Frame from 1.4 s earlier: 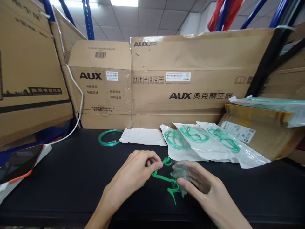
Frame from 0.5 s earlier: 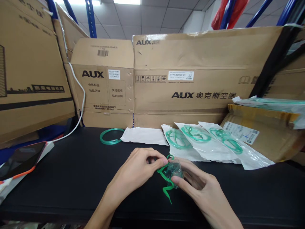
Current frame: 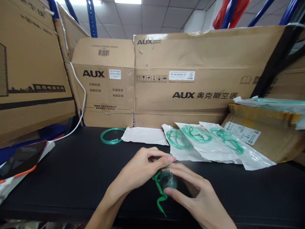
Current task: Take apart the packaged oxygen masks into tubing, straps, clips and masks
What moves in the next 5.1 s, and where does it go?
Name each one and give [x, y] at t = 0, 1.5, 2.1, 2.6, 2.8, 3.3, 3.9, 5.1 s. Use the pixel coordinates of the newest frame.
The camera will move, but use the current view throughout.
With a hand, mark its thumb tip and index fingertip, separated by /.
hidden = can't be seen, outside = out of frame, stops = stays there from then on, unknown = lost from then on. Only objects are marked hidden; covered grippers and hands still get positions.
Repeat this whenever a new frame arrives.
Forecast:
clear oxygen mask with green strap: [168, 179] [180, 160] [179, 161] [173, 164] [175, 167] [179, 172] [179, 175] [171, 171]
left hand: [174, 157]/[178, 164] [165, 149]/[167, 149] [164, 155]/[168, 157] [164, 153]/[169, 155] [168, 154]/[171, 156] [174, 159]/[177, 165] [177, 170]/[183, 162] [173, 168]/[176, 164]
right hand: [164, 185]/[161, 171] [179, 163]/[181, 153] [177, 165]/[181, 156] [174, 170]/[176, 161] [184, 163]/[179, 163] [179, 165]/[177, 167] [181, 165]/[179, 168] [213, 164]/[214, 166]

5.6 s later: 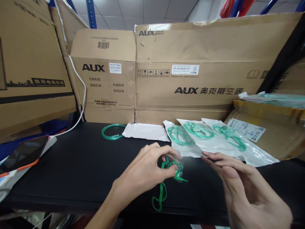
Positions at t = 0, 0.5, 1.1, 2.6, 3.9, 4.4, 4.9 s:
clear oxygen mask with green strap: [175, 167] [183, 161] [185, 163] [209, 158] [199, 166] [197, 166] [203, 167]
left hand: [176, 167]/[181, 161] [181, 165]/[180, 157] [178, 164]/[179, 168] [157, 165]/[155, 167] [145, 136]/[146, 147] [150, 132]/[154, 138] [138, 142]/[141, 144]
right hand: [218, 162]/[214, 163] [185, 161]/[186, 151] [186, 162]/[186, 152] [206, 161]/[212, 151] [194, 170]/[191, 159] [193, 169]/[189, 157] [198, 171]/[196, 158]

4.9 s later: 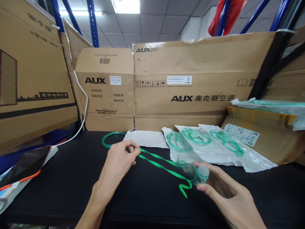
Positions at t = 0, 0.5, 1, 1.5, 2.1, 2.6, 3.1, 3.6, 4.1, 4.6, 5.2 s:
clear oxygen mask with green strap: [198, 173] [184, 176] [173, 181] [175, 182] [217, 167] [176, 159] [171, 175] [184, 168] [201, 160] [197, 167] [186, 161]
coiled green tubing: [114, 139] [114, 139] [115, 138] [110, 152] [150, 181] [149, 181] [145, 175] [154, 190] [156, 187] stops
left hand: [137, 150]/[140, 151] [139, 165]/[133, 170] [123, 153]/[121, 152] [109, 160]/[110, 159] [151, 205]/[153, 193] [157, 177]/[155, 174] [144, 169]/[142, 175] [149, 187]/[148, 183] [160, 188]/[161, 177] [159, 175]/[160, 172] [160, 173]/[162, 169]
right hand: [194, 177]/[192, 164] [181, 180]/[177, 167] [174, 186]/[169, 168] [174, 186]/[169, 169] [217, 172]/[214, 158] [172, 156]/[171, 150] [163, 170]/[164, 174] unknown

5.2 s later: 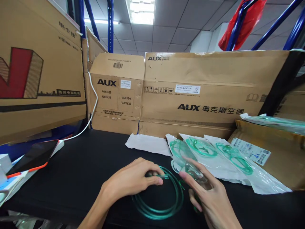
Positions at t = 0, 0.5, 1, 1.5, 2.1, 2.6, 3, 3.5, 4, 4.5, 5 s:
clear oxygen mask with green strap: [191, 172] [184, 184] [182, 185] [182, 184] [182, 186] [176, 189] [177, 191] [174, 196] [176, 197] stops
left hand: [163, 181]/[164, 177] [160, 180]/[162, 177] [166, 181]/[167, 177] [165, 173]/[167, 175] [163, 172]/[165, 180] [156, 178]/[159, 183] [155, 183]/[161, 187] [153, 187]/[158, 193] [154, 186]/[161, 192] [155, 186]/[159, 195] [157, 189]/[160, 192]
right hand: [180, 168]/[181, 157] [176, 185]/[174, 175] [177, 179]/[174, 175] [177, 178]/[173, 176] [177, 179]/[174, 177] [168, 187]/[167, 181] [170, 191]/[167, 184] [167, 198]/[165, 189] stops

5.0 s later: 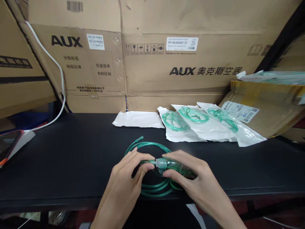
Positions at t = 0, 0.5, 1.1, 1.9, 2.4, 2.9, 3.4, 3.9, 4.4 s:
left hand: [150, 161]/[154, 164] [149, 160]/[152, 162] [148, 162]/[152, 166] [151, 164]/[155, 166] [150, 164]/[155, 168] [150, 164]/[155, 169] [149, 162]/[153, 157] [146, 161]/[152, 164] [148, 161]/[153, 165]

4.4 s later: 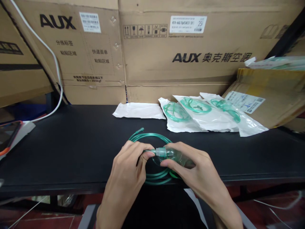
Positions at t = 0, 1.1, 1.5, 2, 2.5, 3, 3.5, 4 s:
coiled green tubing: [151, 158] [152, 158] [154, 159] [154, 159] [155, 160] stops
left hand: [149, 150]/[155, 153] [150, 150]/[154, 155] [151, 151]/[158, 152] [150, 151]/[156, 154] [150, 151]/[156, 156] [154, 153]/[158, 156] [151, 153]/[155, 160] [143, 138]/[146, 134]
right hand: [159, 160]/[163, 151] [159, 160]/[162, 150] [164, 156]/[164, 149] [164, 156]/[166, 155] [164, 159]/[165, 154] [167, 158]/[166, 154] [163, 159]/[164, 155] [167, 153]/[166, 153]

